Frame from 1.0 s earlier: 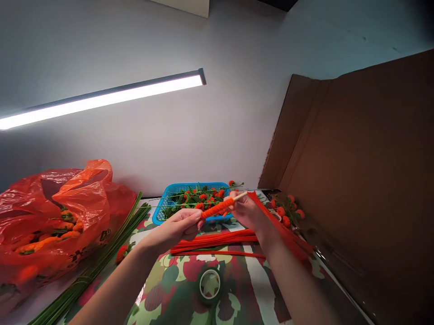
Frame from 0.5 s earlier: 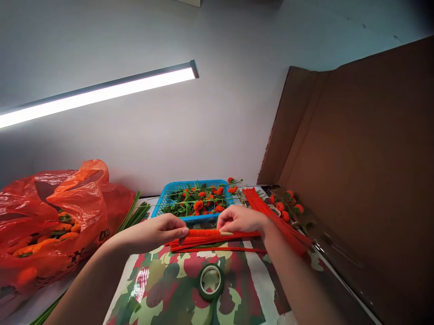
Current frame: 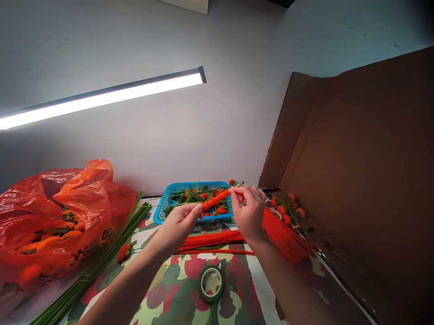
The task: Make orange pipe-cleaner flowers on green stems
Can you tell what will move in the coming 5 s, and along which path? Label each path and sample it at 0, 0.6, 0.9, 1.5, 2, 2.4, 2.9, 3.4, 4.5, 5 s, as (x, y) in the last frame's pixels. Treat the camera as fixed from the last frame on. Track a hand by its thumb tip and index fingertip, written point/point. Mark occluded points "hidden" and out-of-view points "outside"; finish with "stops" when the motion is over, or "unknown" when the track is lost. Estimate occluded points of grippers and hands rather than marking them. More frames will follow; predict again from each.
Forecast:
orange pipe cleaner coiled on a wooden stick: (216, 200) (219, 227) (215, 214) (217, 215) (211, 218) (220, 197) (223, 221) (222, 202) (216, 204) (229, 204)
left hand: (205, 204)/(198, 221) (204, 228)/(191, 244) (205, 217)/(195, 232) (203, 216)/(191, 233) (199, 224)/(187, 237) (209, 205)/(209, 219) (209, 223)/(202, 239) (214, 209)/(207, 224) (208, 207)/(199, 222) (220, 216)/(219, 230)
right hand: (231, 191)/(230, 196) (234, 223)/(236, 223) (226, 203)/(231, 208) (231, 215)/(235, 215) (226, 211)/(227, 215) (235, 188)/(233, 192) (239, 219)/(242, 220) (235, 189)/(235, 194) (229, 192)/(230, 199) (239, 185)/(241, 187)

